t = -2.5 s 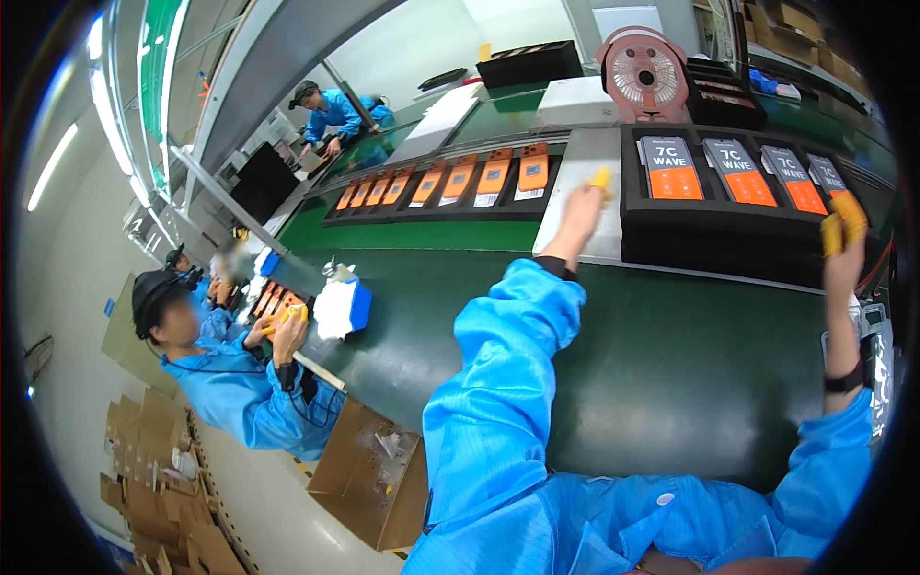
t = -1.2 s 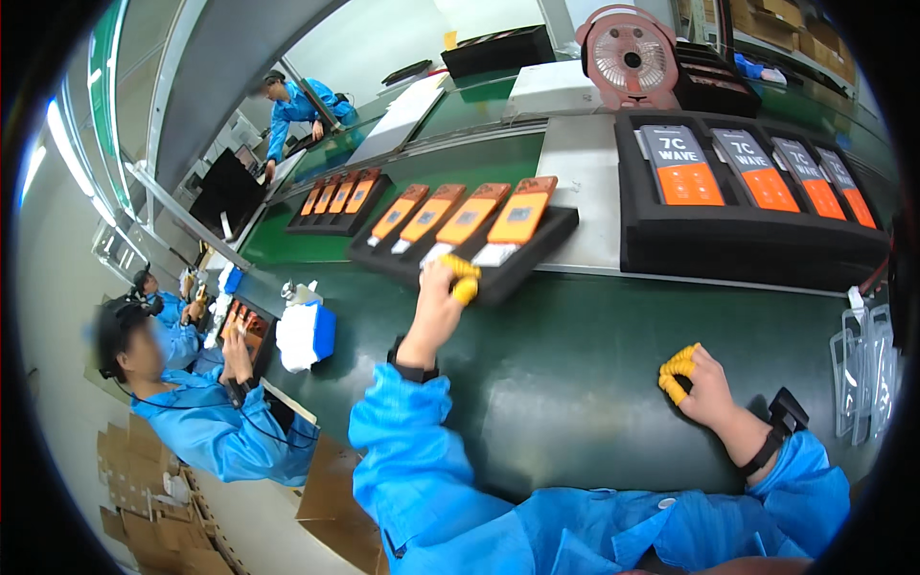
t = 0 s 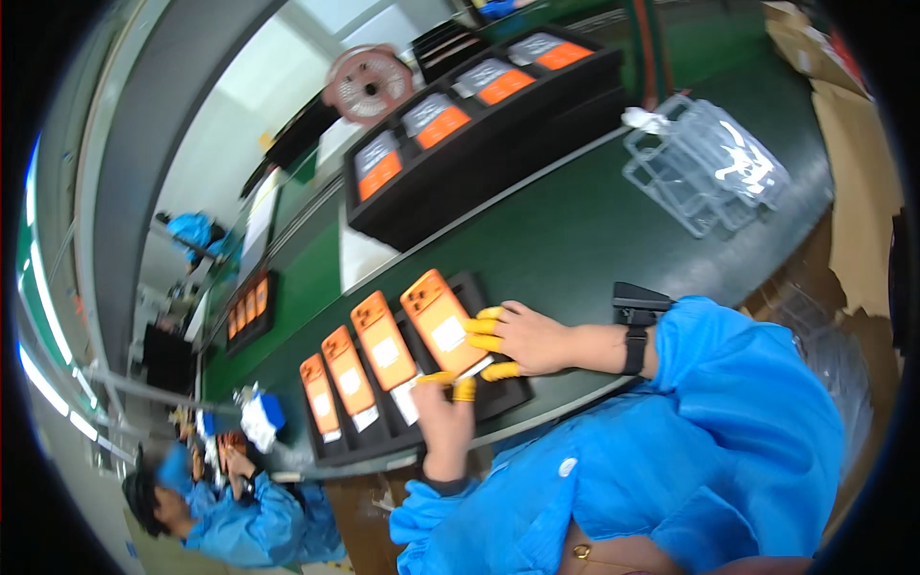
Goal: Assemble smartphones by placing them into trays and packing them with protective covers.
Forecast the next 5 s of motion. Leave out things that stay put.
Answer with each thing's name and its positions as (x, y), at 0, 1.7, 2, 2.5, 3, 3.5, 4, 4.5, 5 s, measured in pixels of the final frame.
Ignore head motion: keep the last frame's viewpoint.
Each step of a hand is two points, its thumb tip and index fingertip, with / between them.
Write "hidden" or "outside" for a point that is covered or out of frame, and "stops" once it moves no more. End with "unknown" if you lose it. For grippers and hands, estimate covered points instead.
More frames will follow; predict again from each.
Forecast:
orange smartphone: (443, 322) (589, 359) (587, 337) (577, 309) (567, 317) (560, 336) (551, 347) (565, 336) (540, 308)
clear phone case: (670, 193) (589, 326) (578, 333) (574, 311) (564, 315) (563, 331) (555, 342) (569, 332) (542, 307)
left hand: (469, 383)/(454, 380) (548, 382)/(533, 322) (555, 378)/(533, 326) (577, 365)/(522, 311) (549, 353)/(527, 334) (552, 349)/(533, 335) (532, 353)/(516, 345) (594, 392)/(583, 375) (558, 377)/(547, 360)
right hand: (493, 371)/(475, 337) (621, 360)/(607, 340) (615, 364)/(590, 285) (594, 350)/(596, 267) (578, 352)/(573, 266) (579, 341)/(590, 302) (569, 353)/(586, 316) (567, 368)/(561, 332) (539, 319)/(542, 298)

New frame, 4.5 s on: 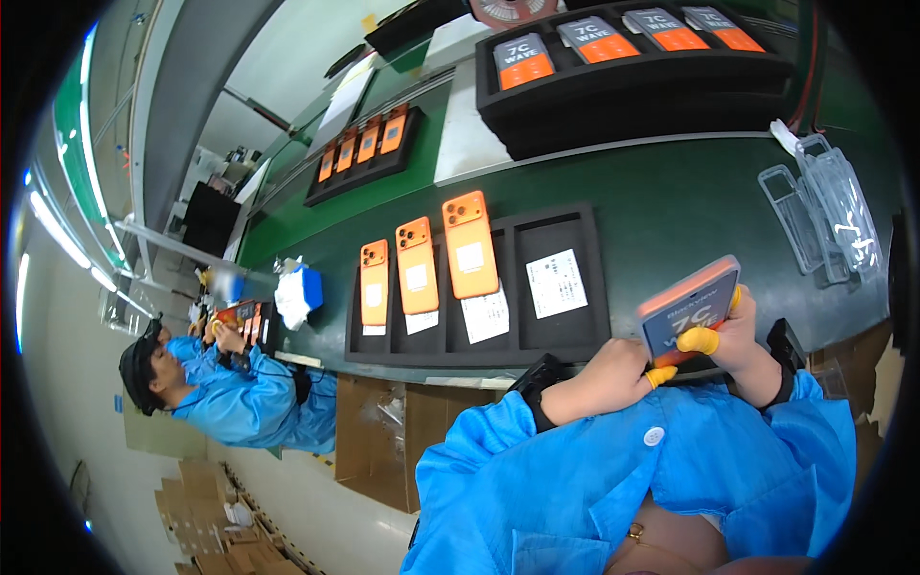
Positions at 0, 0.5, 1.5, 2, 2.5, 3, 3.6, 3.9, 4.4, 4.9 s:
orange smartphone: (690, 312) (673, 272) (584, 251) (570, 262) (552, 277) stops
orange smartphone: (470, 244) (470, 244) (470, 244) (470, 244) (470, 244) (475, 238) (469, 241) (469, 240) (695, 256) (688, 319)
clear phone case: (690, 309) (673, 272) (584, 251) (570, 262) (552, 277) stops
clear phone case: (791, 218) (791, 218) (791, 218) (791, 218) (791, 218) (748, 218) (690, 308) (690, 325) (676, 329) (671, 327)
left hand: (673, 378)/(667, 356) (644, 348)/(638, 327) (554, 309)/(558, 289) (498, 293)/(497, 265) (446, 305)/(435, 303) (472, 275)/(453, 273) (474, 260)/(448, 258) (451, 254)/(451, 252) (648, 352)/(634, 286) (654, 368)/(638, 286)
right hand: (677, 345)/(680, 305) (668, 282)/(671, 262) (593, 241)/(588, 240) (570, 264)/(581, 262) (592, 278)/(604, 251) (766, 248)/(769, 241) (693, 344)/(691, 333) (676, 341)/(675, 307) (696, 276)/(699, 254) (680, 370)/(679, 279)

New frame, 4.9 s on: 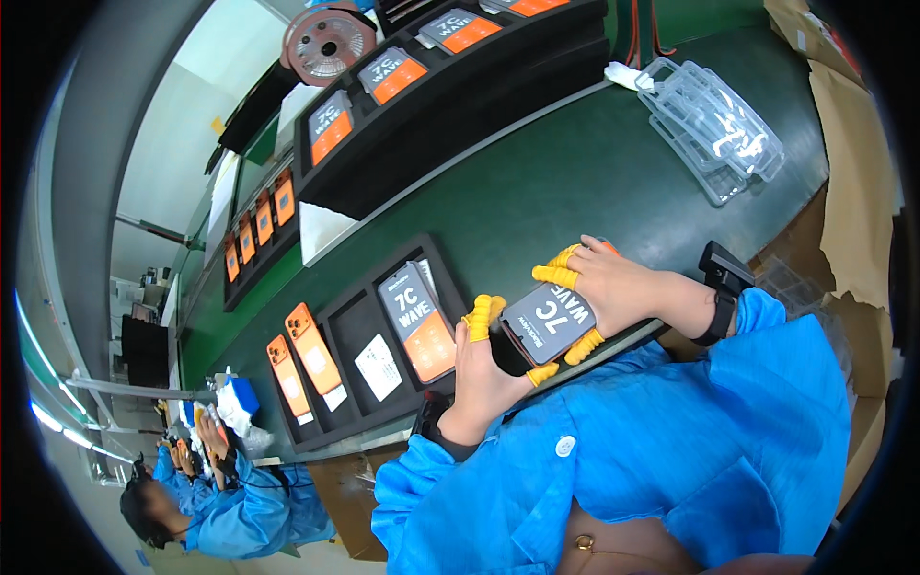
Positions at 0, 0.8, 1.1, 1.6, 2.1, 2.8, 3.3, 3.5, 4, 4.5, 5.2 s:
orange smartphone: (558, 312) (489, 320) (499, 317) (506, 315) (497, 299) (422, 300) (364, 343) (350, 356) (362, 349) stops
orange smartphone: (313, 348) (313, 348) (313, 348) (313, 348) (313, 348) (313, 348) (313, 348) (312, 343) (309, 347) (296, 354) (538, 315)
clear phone case: (549, 322) (501, 310) (508, 309) (514, 309) (503, 295) (427, 296) (366, 342) (352, 355) (362, 349) stops
clear phone case: hidden hidden hidden hidden (709, 114) (709, 114) (709, 114) (709, 114) (709, 114) (629, 96) (552, 308)
left hand: (550, 365)/(496, 299) (510, 344)/(485, 332) (501, 341)/(483, 329) (545, 375)/(522, 344) (518, 351)/(506, 337) (388, 339)/(374, 322) (333, 368)/(320, 365) (333, 367)/(318, 368) (311, 363)/(309, 362) (291, 379)/(287, 359) (543, 352)/(506, 285)
right hand: (579, 357)/(544, 272) (522, 363)/(499, 264) (514, 343)/(515, 267) (506, 335)/(497, 301) (477, 324)/(477, 284) (419, 266)/(417, 268) (357, 345)/(372, 309) (362, 348)/(350, 294) (628, 148)/(651, 107) (673, 152)/(668, 136) (578, 311)/(573, 290)

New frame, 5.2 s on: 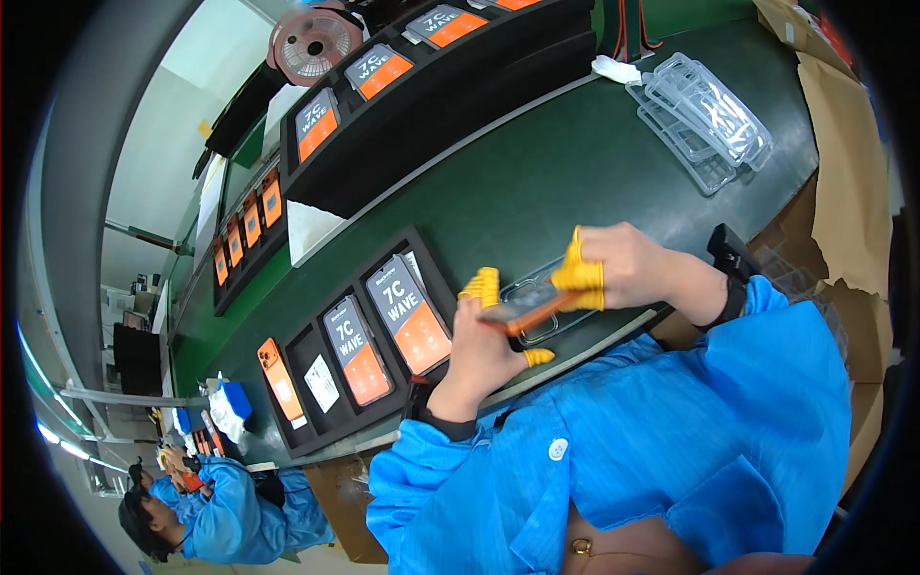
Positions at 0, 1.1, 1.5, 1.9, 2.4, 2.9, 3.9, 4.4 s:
orange smartphone: (529, 309) (518, 300) (503, 298) (505, 281) (443, 312) (364, 359) (302, 390) (291, 387)
clear phone case: (543, 302) (519, 299) (507, 296) (509, 279) (456, 303) (378, 351) (310, 384) (297, 383)
left hand: (536, 348)/(496, 281) (514, 342)/(484, 323) (504, 329)/(479, 315) (483, 307)/(465, 297) (502, 363)/(488, 340) (431, 383)/(417, 368) (370, 405)/(363, 399) (347, 406)/(345, 401)
right hand: (570, 304)/(564, 283) (539, 343)/(522, 239) (501, 309)/(483, 255) (534, 286)/(530, 255) (447, 336)/(438, 304) (368, 373)/(370, 345) (299, 402)/(309, 378) (286, 388)/(297, 370)

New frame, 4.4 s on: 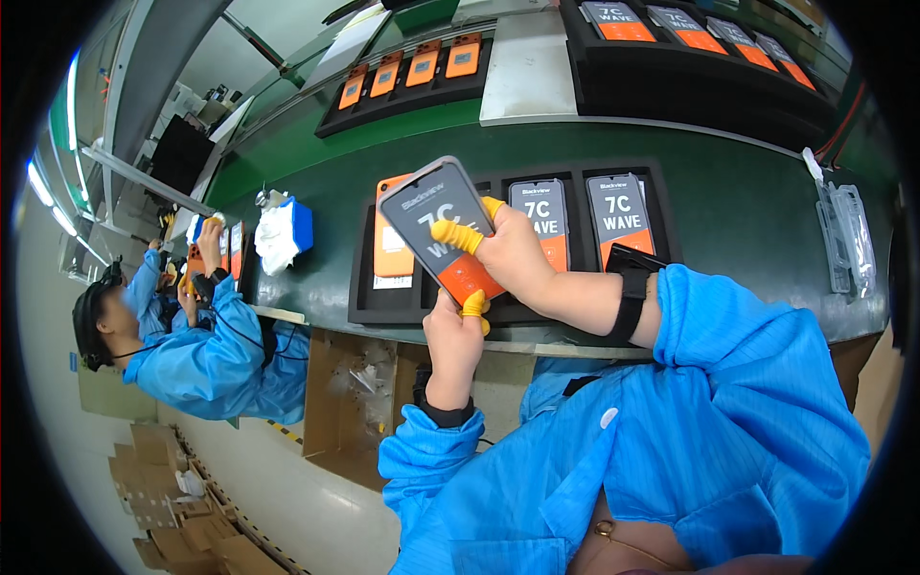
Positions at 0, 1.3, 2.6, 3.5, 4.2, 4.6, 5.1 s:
orange smartphone: (391, 230) (391, 230) (453, 196) (708, 276) (718, 278) (706, 279) (729, 274)
clear phone case: (851, 237) (851, 237) (747, 298) (724, 284) (745, 279) (732, 277) (749, 273)
left hand: (477, 293)/(472, 286) (424, 274)/(438, 281) (446, 217)/(449, 204) (680, 305)/(699, 242) (725, 319)/(712, 263) (716, 304)/(698, 283) (706, 338)/(696, 276)
right hand: (444, 232)/(458, 221) (486, 219)/(482, 196) (751, 333)/(747, 306) (712, 320)/(733, 251) (721, 307)/(769, 238) (723, 298)/(737, 247) (741, 286)/(734, 254)

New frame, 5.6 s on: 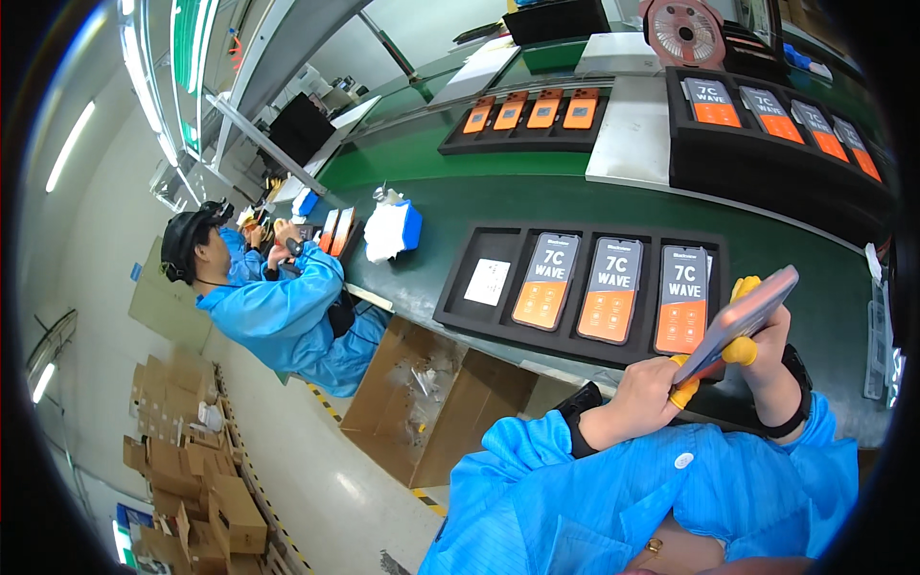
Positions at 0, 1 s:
left hand: (691, 388)/(686, 370) (503, 280)/(497, 264)
right hand: (723, 363)/(726, 300) (710, 328)/(723, 293)

